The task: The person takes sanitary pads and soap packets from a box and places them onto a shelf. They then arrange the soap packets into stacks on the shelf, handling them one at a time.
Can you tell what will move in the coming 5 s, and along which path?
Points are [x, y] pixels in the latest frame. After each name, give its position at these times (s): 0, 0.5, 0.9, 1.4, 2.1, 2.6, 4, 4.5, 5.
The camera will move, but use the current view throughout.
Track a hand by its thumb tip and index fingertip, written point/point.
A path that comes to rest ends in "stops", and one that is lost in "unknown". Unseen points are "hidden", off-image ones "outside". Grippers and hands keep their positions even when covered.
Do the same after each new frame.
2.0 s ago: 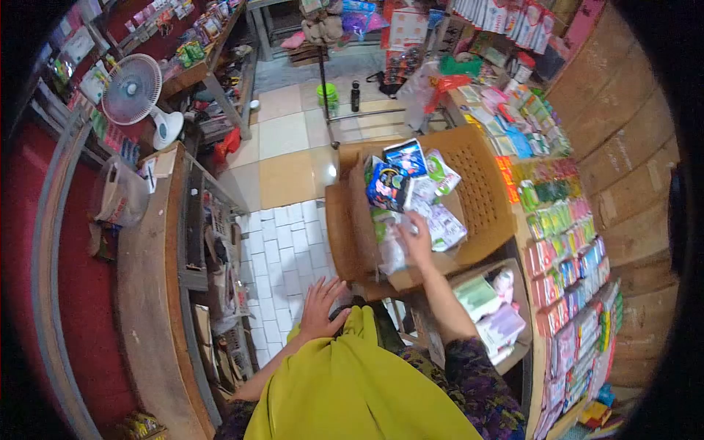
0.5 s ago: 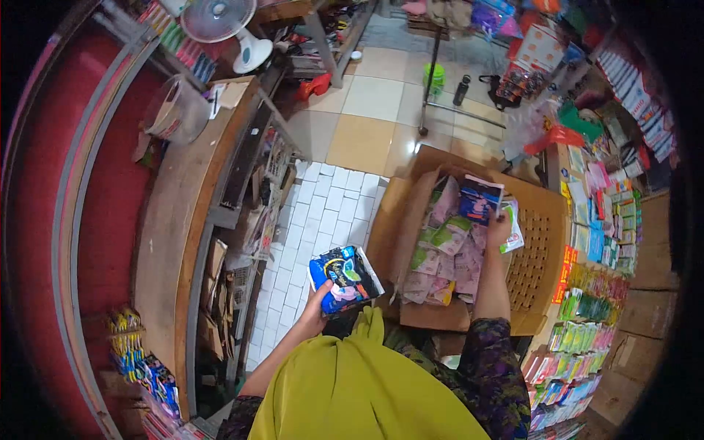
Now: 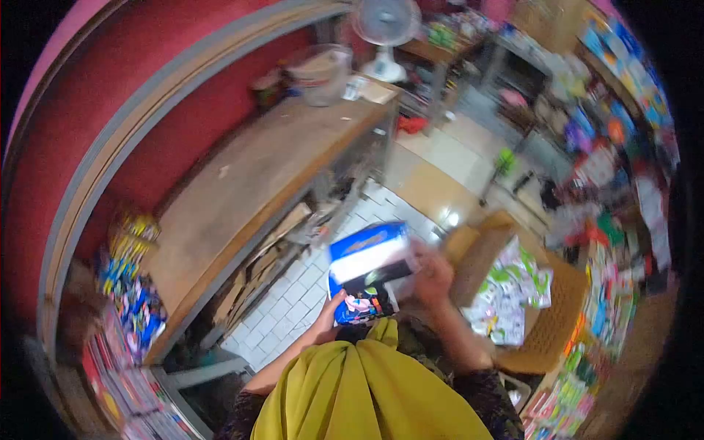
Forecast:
blue RelaxNight sanitary pad pack: [361, 305] [170, 364] [149, 347] [140, 331] [133, 331] [130, 333] [117, 270] stops
blue RelaxNight sanitary pad pack: [371, 256] [180, 338] [171, 322] [147, 282] [130, 271] [133, 270] hidden hidden hidden
left hand: [343, 292]/[351, 287] [179, 363]/[167, 358] [161, 347]/[145, 352] [144, 333]/[135, 343] [138, 337]/[128, 334] [134, 339]/[129, 333] [118, 283]/[119, 284] [105, 283]/[93, 282] [105, 277]/[101, 277]
right hand: [416, 264]/[414, 260] [197, 331]/[187, 326] [178, 293]/[182, 298] [147, 270]/[146, 261] [131, 268]/[128, 253] [131, 268]/[133, 255] [120, 266]/[121, 250] [116, 256]/[115, 245] [135, 204]/[142, 208]

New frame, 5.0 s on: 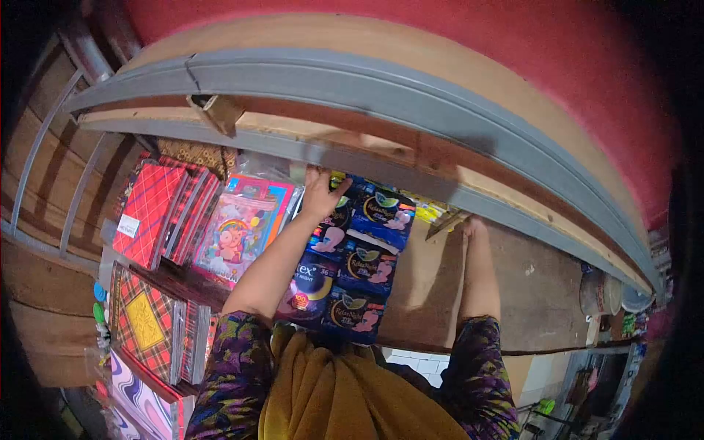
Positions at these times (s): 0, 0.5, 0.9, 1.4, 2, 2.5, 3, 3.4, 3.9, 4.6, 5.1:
left hand: [349, 184]/[333, 165] [345, 185]/[329, 164] [345, 206]/[324, 173] [377, 238]/[383, 218] [427, 380]/[437, 364] outside outside outside outside outside outside
right hand: [478, 189]/[465, 188] [482, 194]/[470, 190] [494, 209]/[480, 202] [503, 314]/[492, 296] outside/[491, 431] outside outside outside outside outside outside

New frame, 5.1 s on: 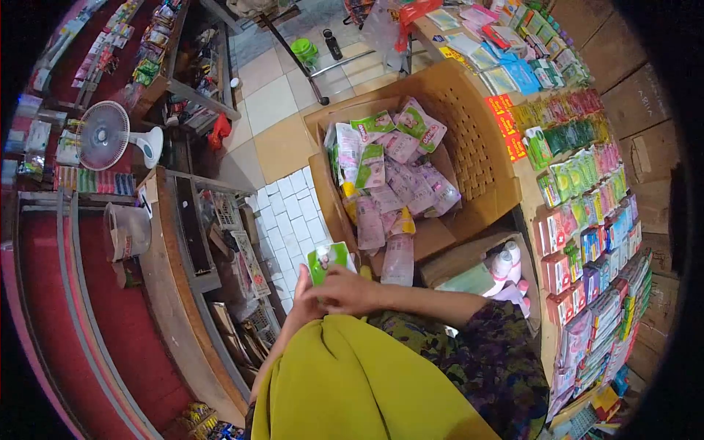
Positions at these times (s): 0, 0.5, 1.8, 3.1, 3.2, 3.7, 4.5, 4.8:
green Nuvo soap pouch: [330, 264] [306, 290] [258, 410] outside [239, 436] [250, 429] [250, 429] outside
green Nuvo soap pouch: [371, 167] [371, 167] [234, 364] [225, 427] [230, 429] [242, 437] [241, 439] outside
left hand: [300, 266]/[332, 263] [289, 281]/[302, 277] [248, 421]/[248, 420] outside outside outside outside outside
right hand: [325, 308]/[306, 293] [384, 173]/[386, 152] [237, 366]/[235, 356] [221, 425]/[222, 422] [226, 428]/[225, 425] [241, 426]/[240, 429] [240, 433]/[239, 432] [236, 433]/[228, 432]

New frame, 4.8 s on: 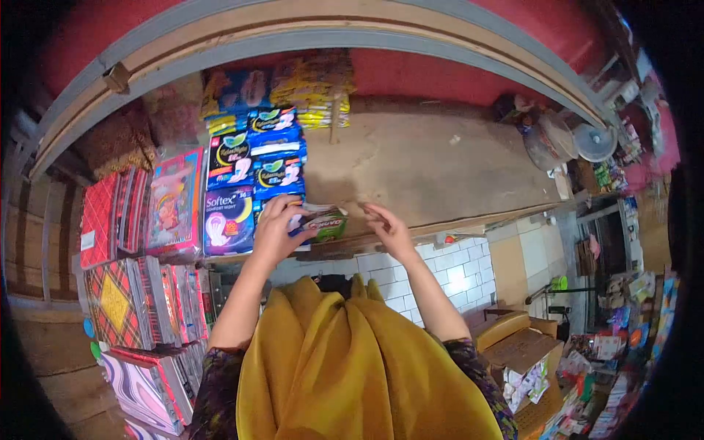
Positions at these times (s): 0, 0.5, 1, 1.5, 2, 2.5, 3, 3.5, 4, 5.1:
green Nuvo soap pouch: hidden hidden [543, 390] [543, 390] [543, 390] [546, 391] [548, 385] [569, 388] [547, 369] [547, 367]
green Nuvo soap pouch: hidden hidden [544, 365] [544, 365] [544, 365] [544, 365] [544, 365] [544, 365] [546, 364] [549, 349]
left hand: [312, 231]/[305, 214] [458, 338]/[463, 332] [508, 384]/[514, 380] [534, 360]/[538, 357] [545, 357]/[548, 355] [555, 370]/[558, 368] [556, 372]/[558, 370] [558, 379]/[566, 373] [552, 366]/[550, 362] [550, 362]/[549, 353]
right hand: [371, 224]/[369, 204] [464, 369]/[469, 359] [479, 403]/[483, 398] [503, 388]/[504, 383] [534, 403]/[536, 398] [536, 401]/[534, 400] [540, 394]/[539, 395] [564, 391]/[564, 391] [558, 370]/[558, 370] [567, 361]/[567, 359]

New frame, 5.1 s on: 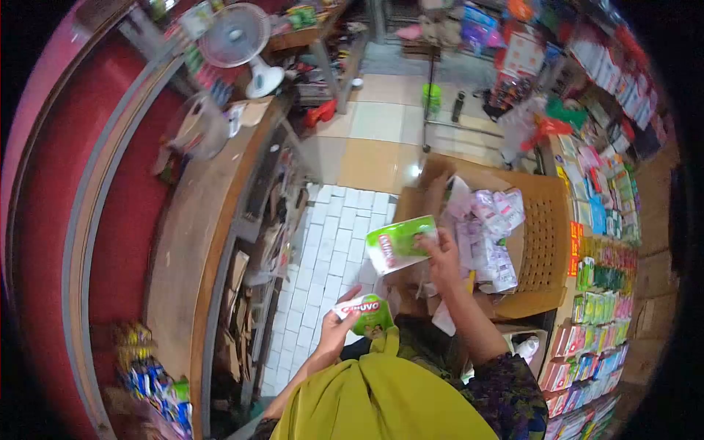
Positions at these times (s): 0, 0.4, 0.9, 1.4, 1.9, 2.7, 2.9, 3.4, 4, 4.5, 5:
green Nuvo soap pouch: [366, 316] [248, 400] [205, 421] [175, 424] [163, 429] [146, 372] [165, 370] stops
green Nuvo soap pouch: [401, 244] [265, 361] [222, 396] [164, 373] [173, 379] stops
left hand: [359, 310]/[357, 292] [240, 401]/[242, 399] [203, 424]/[200, 422] [174, 430]/[176, 429] [163, 435]/[165, 434] [155, 418]/[149, 417] [179, 432]/[174, 431] [173, 428]/[168, 427] [163, 395]/[163, 394] [230, 371]/[229, 371] [287, 315]/[287, 316]
right hand: [422, 242]/[427, 233] [260, 383]/[258, 370] [203, 403]/[200, 402] [150, 372]/[150, 371] [167, 384]/[160, 381] [143, 371]/[143, 369] [164, 369]/[164, 367] [164, 372]/[158, 368] [195, 337]/[192, 329] [335, 362]/[338, 353] [376, 343]/[379, 337]

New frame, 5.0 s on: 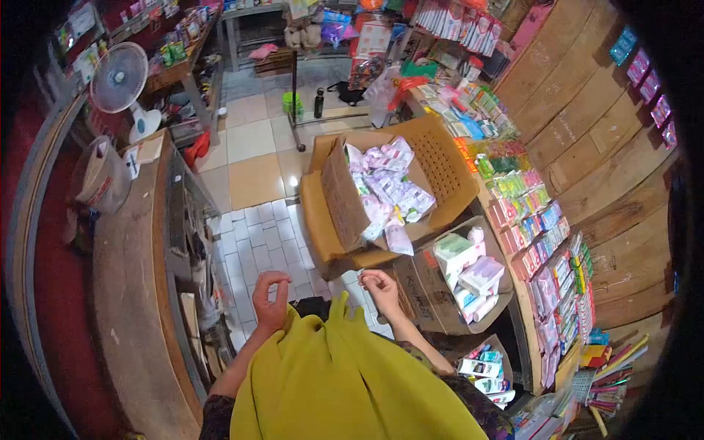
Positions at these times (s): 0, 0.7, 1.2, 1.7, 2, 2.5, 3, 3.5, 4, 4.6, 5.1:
lilac Yumeda soap pouch: hidden hidden [397, 189] [402, 168] [386, 185] [353, 208] [333, 243] [274, 389] outside outside outside
lilac Yumeda soap pouch: hidden hidden hidden hidden [397, 189] [397, 189] [386, 174] [284, 329] outside outside outside
left hand: [284, 282]/[285, 282] [337, 207]/[339, 205] [354, 194]/[355, 192] [373, 189]/[371, 183] [388, 201]/[375, 186] [360, 212]/[353, 216] [339, 246]/[334, 247] [276, 394]/[275, 383] unknown
right hand: [366, 278]/[364, 274] [417, 198]/[418, 195] [407, 190]/[406, 191] [408, 166]/[407, 167] [399, 170]/[392, 171] [383, 203]/[381, 190] [396, 160]/[392, 161] [264, 322]/[263, 325] outside outside outside

